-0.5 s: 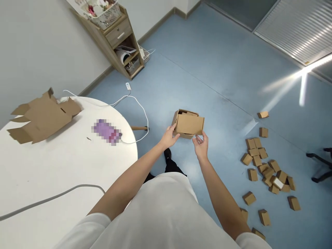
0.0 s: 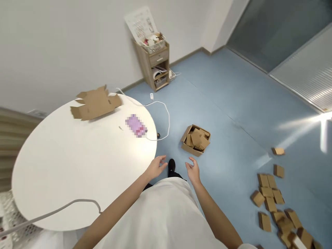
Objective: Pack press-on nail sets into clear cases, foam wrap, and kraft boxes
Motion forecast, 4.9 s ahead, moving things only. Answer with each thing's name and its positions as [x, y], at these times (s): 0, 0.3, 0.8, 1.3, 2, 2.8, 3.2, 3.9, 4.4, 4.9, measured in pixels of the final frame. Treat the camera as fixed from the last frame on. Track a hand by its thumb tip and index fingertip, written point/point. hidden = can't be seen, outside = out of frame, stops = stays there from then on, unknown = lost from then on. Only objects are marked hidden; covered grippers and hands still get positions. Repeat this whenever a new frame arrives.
card of pink press-on nails: hidden hidden hidden hidden outside outside outside outside [58, 217] [89, 196]
left hand: [167, 164]/[167, 158] [122, 185]/[123, 176] outside/[61, 247] outside outside outside outside outside [51, 232]/[42, 215] [89, 210]/[77, 193]
right hand: [187, 163]/[189, 158] [155, 169]/[158, 162] outside/[71, 242] outside/[51, 243] outside outside outside outside [61, 209]/[64, 200] [93, 191]/[95, 181]

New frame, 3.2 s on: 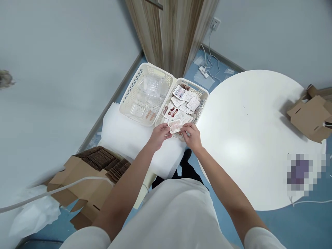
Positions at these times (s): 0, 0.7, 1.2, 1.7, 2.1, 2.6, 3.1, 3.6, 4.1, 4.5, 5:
card of pink press-on nails: [175, 127] [194, 145] [250, 186] [273, 203] [271, 203] [267, 210] [271, 211] [280, 202] [281, 195] [281, 193] [274, 190]
left hand: [171, 127]/[171, 126] [189, 146]/[189, 139] [247, 194]/[247, 172] [265, 210]/[279, 196] [263, 211]/[276, 195] [262, 209]/[255, 201] [269, 209]/[264, 197] [277, 210]/[273, 188] [279, 203]/[276, 183] [278, 202]/[283, 184] [271, 197]/[277, 182]
right hand: [184, 130]/[180, 131] [207, 149]/[203, 144] [263, 190]/[258, 179] [286, 210]/[279, 196] [278, 220]/[281, 198] [267, 225]/[279, 211] [281, 226]/[279, 215] [287, 223]/[293, 200] [287, 212]/[292, 192] [286, 207]/[290, 189] [278, 202]/[282, 186]

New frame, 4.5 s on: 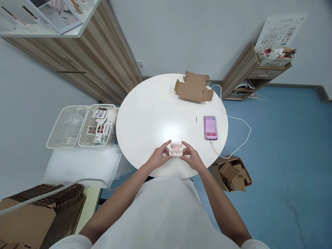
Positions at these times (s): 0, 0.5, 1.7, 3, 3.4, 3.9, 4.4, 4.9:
card of pink press-on nails: [176, 149] [175, 149] [131, 139] [126, 132] stops
left hand: [172, 156]/[172, 141] [170, 156]/[171, 142] [125, 145]/[126, 139] [122, 142]/[122, 134] [122, 145]/[123, 140] [124, 169]/[125, 163] [108, 188]/[109, 181] [97, 185]/[97, 180]
right hand: [181, 158]/[182, 142] [180, 157]/[181, 143] [131, 143]/[135, 135] [128, 140]/[131, 132] [137, 147]/[140, 142] [144, 154]/[145, 151] [122, 165]/[123, 162] [103, 182]/[107, 172]

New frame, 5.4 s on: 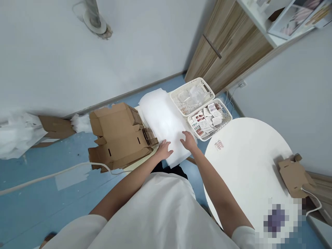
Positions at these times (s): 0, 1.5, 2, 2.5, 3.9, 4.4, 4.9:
white foam sheet: [165, 125] [174, 135] [175, 137] [171, 131] [164, 124] stops
left hand: [172, 152]/[170, 144] [168, 140]/[160, 133] unknown
right hand: [181, 140]/[182, 134] [194, 132]/[193, 124] [198, 143]/[192, 138] [196, 146]/[190, 136] [198, 104]/[199, 98] [201, 96]/[198, 93] [201, 109]/[197, 104]

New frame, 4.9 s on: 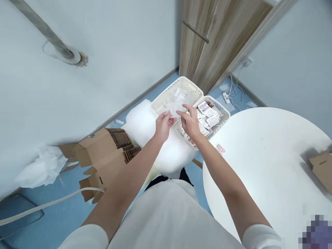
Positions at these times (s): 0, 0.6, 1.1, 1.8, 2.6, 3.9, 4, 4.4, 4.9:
clear hinged plastic case: [175, 111] [185, 187] [243, 233] [286, 242] [285, 244] outside outside [285, 238] [276, 231]
left hand: [170, 112]/[171, 113] [183, 201]/[179, 192] [245, 245]/[242, 229] outside/[282, 233] outside/[289, 232] outside/[295, 234] outside/[289, 235] outside/[275, 241] outside/[267, 234]
right hand: [183, 117]/[177, 112] [189, 202]/[194, 195] outside/[260, 237] outside outside outside outside outside/[298, 242] outside/[287, 243]

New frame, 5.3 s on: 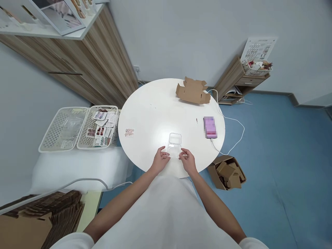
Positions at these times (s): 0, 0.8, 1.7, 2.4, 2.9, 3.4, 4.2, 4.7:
card of pink press-on nails: [129, 132] [129, 132] [129, 132] [129, 133] [151, 141] [173, 149] [172, 149] [173, 151]
left hand: [170, 157]/[166, 148] [170, 157]/[167, 147] [126, 139]/[123, 129] [127, 139]/[126, 129] [148, 146]/[148, 135] [168, 154]/[170, 143] [170, 156]/[168, 143] [170, 154]/[171, 152]
right hand: [180, 154]/[181, 149] [178, 153]/[178, 148] [137, 143]/[137, 135] [134, 138]/[135, 130] [156, 146]/[156, 135] [176, 154]/[177, 144] stops

